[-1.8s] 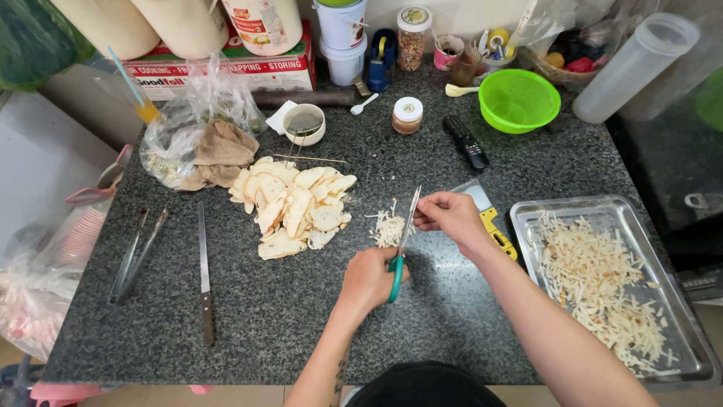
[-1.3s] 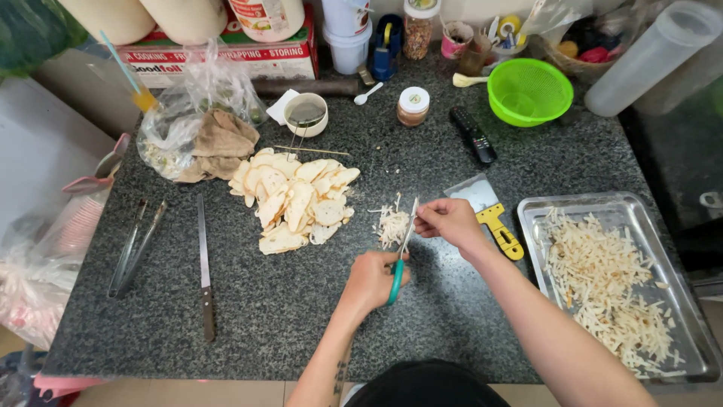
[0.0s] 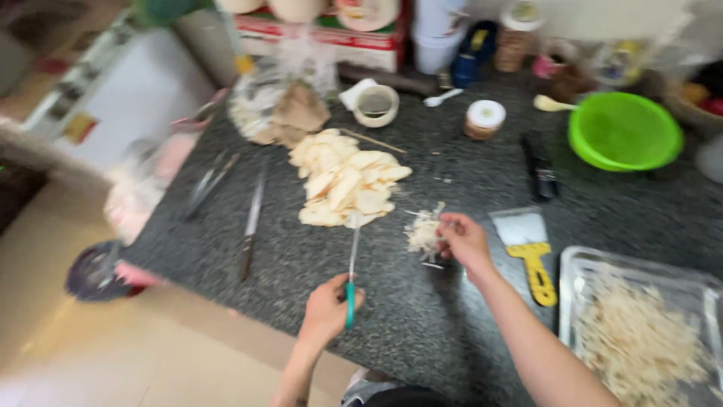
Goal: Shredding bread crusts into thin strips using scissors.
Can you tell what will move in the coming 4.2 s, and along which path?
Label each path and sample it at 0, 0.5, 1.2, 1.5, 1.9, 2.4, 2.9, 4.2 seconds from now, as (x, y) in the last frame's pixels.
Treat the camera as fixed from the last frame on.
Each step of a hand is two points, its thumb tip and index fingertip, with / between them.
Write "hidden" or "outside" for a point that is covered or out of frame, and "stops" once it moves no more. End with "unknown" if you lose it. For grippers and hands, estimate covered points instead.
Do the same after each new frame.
teal-handled scissors: (351, 277) (345, 286) (334, 284) (349, 276) (376, 249) stops
small stack of bread crust slices: (373, 200) (414, 228) (422, 210) (419, 214) (405, 212) stops
left hand: (358, 298)/(355, 283) (353, 301)/(348, 290) (347, 295)/(344, 286) (358, 288)/(352, 278) (380, 267)/(373, 251) (381, 265)/(380, 256) stops
right hand: (444, 230)/(441, 222) (417, 236)/(423, 216) (420, 215)/(421, 211) (416, 209)/(412, 205) (396, 208)/(394, 210) stops

